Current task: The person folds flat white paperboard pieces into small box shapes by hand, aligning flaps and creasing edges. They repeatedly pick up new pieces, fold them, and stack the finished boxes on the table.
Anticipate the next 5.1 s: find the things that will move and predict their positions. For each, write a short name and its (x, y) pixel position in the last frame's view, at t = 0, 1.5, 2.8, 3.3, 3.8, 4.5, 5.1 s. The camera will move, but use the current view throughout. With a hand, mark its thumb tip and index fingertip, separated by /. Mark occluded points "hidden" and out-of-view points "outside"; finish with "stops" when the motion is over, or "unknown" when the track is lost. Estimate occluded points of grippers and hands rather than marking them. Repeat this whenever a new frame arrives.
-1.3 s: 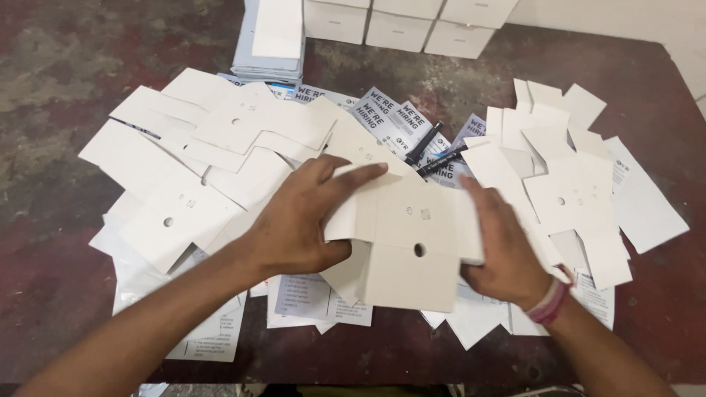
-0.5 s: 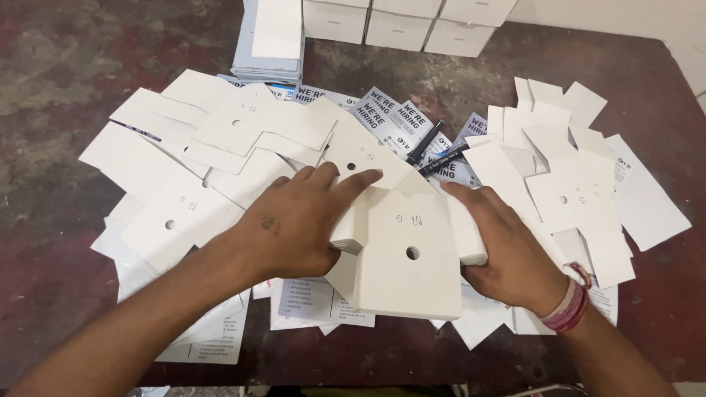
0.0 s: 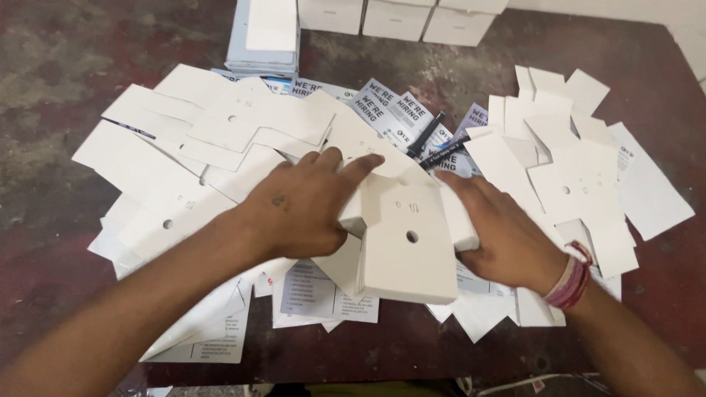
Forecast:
thick stack of white paperboard blanks: (408, 226) (403, 183) (403, 186) (401, 184) (401, 185) (401, 69) (387, 42)
left hand: (334, 232)/(373, 154) (338, 187)/(343, 171) (312, 193)/(311, 167) (316, 199)/(309, 170) (311, 195)/(304, 181) (326, 47)/(320, 44) (324, 25)/(324, 21)
right hand: (464, 251)/(439, 171) (439, 210)/(456, 208) (446, 214)/(458, 180) (453, 213)/(465, 188) (453, 213)/(466, 191) (464, 75)/(465, 58) (443, 42)/(442, 31)

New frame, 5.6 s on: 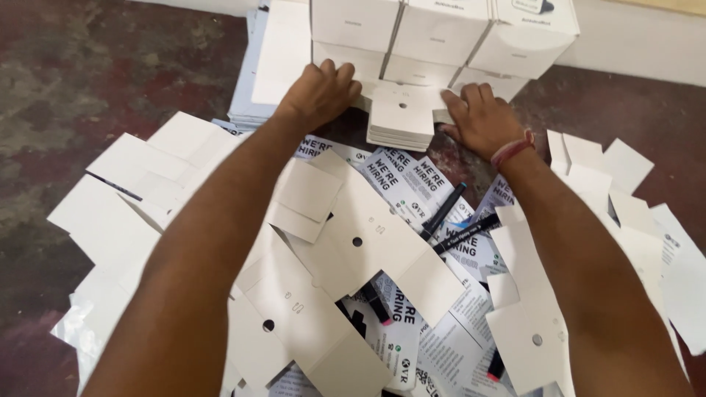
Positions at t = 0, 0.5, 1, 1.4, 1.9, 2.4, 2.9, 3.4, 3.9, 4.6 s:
thick stack of white paperboard blanks: (402, 111) (399, 115) (401, 116) (401, 118) (404, 115) (403, 117) (389, 129) stops
white T-shaped paperboard blank: (278, 318) (278, 318) (278, 318) (278, 318) (278, 318) (278, 318) (278, 318) (278, 318) (268, 315) (315, 339)
left hand: (331, 97)/(337, 86) (345, 104)/(349, 86) (364, 118)/(367, 94) (365, 117)/(368, 97) (362, 112)/(367, 97) (357, 114)/(357, 99) (317, 194)/(322, 169) (147, 315)/(157, 273) (187, 293)/(210, 266) (199, 300)/(211, 285)
right hand: (444, 129)/(450, 95) (445, 134)/(444, 102) (451, 134)/(448, 110) (449, 140)/(447, 106) (447, 128)/(445, 110) (447, 133)/(453, 107) (426, 223)/(429, 195) outside/(263, 343) (241, 358)/(249, 282) outside/(293, 368)

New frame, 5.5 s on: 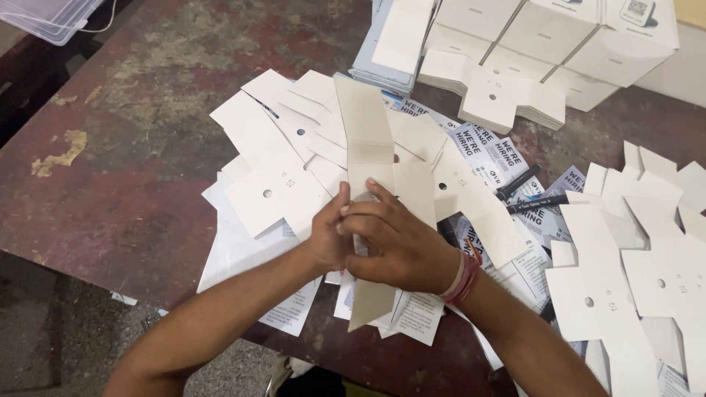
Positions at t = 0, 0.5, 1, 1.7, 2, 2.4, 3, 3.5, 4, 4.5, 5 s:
white T-shaped paperboard blank: (372, 187) (297, 139) (258, 124) (327, 160) (329, 159) (333, 163) (352, 178) hidden hidden hidden hidden
white T-shaped paperboard blank: hidden hidden (368, 137) (399, 213) (399, 213) (399, 212) (454, 187) (384, 192) (373, 195) (375, 195) (331, 149)
left hand: (336, 186)/(379, 200) (240, 121)/(300, 106) (191, 115)/(255, 85) (296, 123)/(343, 131) (305, 123)/(347, 136) (311, 129)/(349, 142) (309, 135)/(356, 144) (334, 156)/(377, 161) (362, 187)/(388, 189) (363, 189)/(388, 191) (315, 149)/(355, 146)
right hand: (355, 267)/(363, 266) (415, 172)/(422, 142) (429, 162)/(421, 149) (495, 148)/(483, 114) (443, 196)/(461, 165) (402, 258)/(412, 185) (478, 243)/(474, 151) (406, 241)/(399, 164) (396, 243)/(384, 170) (397, 241)/(391, 162) (441, 244)/(438, 173)

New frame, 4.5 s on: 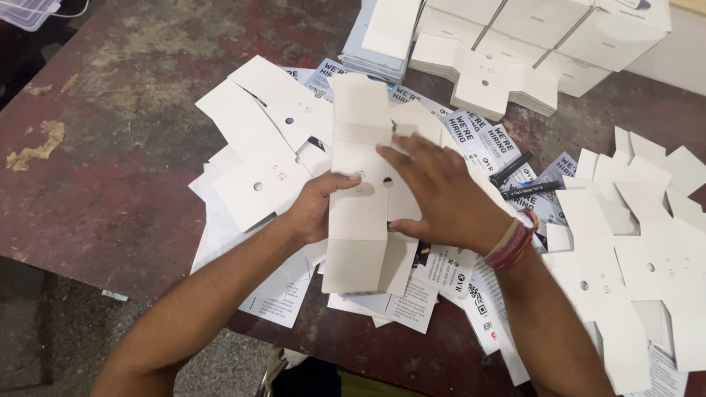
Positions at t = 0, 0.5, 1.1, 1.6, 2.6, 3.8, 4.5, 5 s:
white T-shaped paperboard blank: (368, 182) (322, 135) (328, 142) (357, 177) hidden hidden hidden hidden
white T-shaped paperboard blank: hidden (408, 196) (448, 188) (424, 166) (371, 185) (314, 135) (298, 127) (376, 200)
white T-shaped paperboard blank: hidden hidden hidden hidden hidden (394, 167) (468, 173) (448, 289)
left hand: (355, 176)/(382, 178) (305, 134)/(347, 131) (309, 132)/(352, 132) (330, 138)/(372, 145) (350, 161)/(382, 169) (301, 138)/(337, 138) (282, 133)/(313, 127) (359, 200)/(382, 185)
right hand: (391, 228)/(385, 147) (435, 231)/(433, 159) (463, 235)/(450, 154) (448, 220)/(454, 123) (394, 234)/(389, 156) (385, 206)/(407, 142) (550, 198)/(525, 137) (539, 263)/(466, 216)

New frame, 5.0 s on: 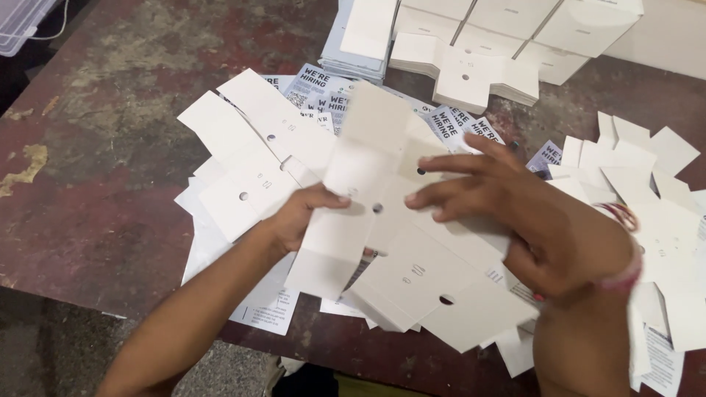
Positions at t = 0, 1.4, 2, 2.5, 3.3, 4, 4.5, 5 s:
white T-shaped paperboard blank: (428, 285) (358, 195) (365, 185) (368, 185) (366, 185) (376, 187) (360, 180) (362, 189)
left hand: (342, 202)/(366, 186) (350, 203)/(366, 181) (356, 202)/(367, 186) (356, 187)/(368, 195) (321, 169)/(365, 177) (364, 200)/(344, 216) (339, 182)/(361, 182) (355, 199)/(366, 182)
right hand: (516, 252)/(439, 211) (387, 244)/(372, 169) (393, 226)/(374, 146) (395, 221)/(369, 148) (398, 230)/(372, 142) (407, 226)/(379, 141) (388, 228)/(391, 180) (398, 229)/(391, 187)

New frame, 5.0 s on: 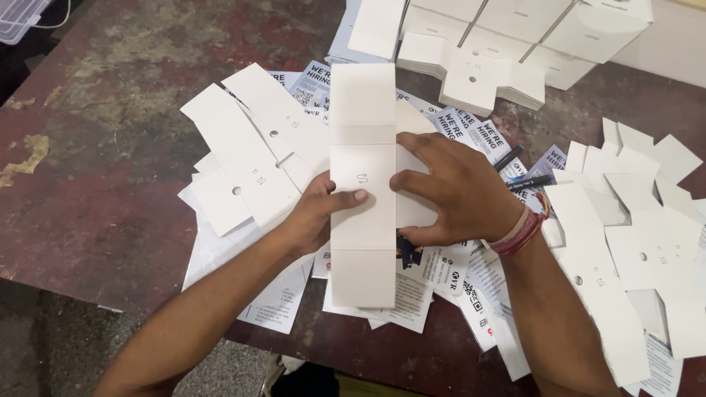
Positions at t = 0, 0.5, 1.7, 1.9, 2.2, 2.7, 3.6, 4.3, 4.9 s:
white T-shaped paperboard blank: (370, 185) (331, 150) (347, 167) (346, 165) (350, 169) (353, 175) hidden hidden hidden
white T-shaped paperboard blank: (428, 139) (428, 139) (432, 163) (427, 157) (431, 151) (471, 139) (352, 148) (355, 172) (284, 120)
left hand: (362, 195)/(373, 179) (325, 157)/(329, 138) (341, 174)/(349, 155) (340, 172)/(346, 154) (341, 175)/(350, 159) (348, 182)/(362, 165) (311, 139)/(350, 148) (349, 174)/(364, 161) (278, 131)/(290, 107)
right hand: (405, 226)/(399, 183) (443, 177)/(454, 123) (404, 163)/(431, 150) (396, 171)/(425, 134) (403, 168)/(417, 149) (474, 143)/(464, 119) (406, 180)/(393, 181) (382, 220)/(379, 160) (363, 194)/(380, 137)

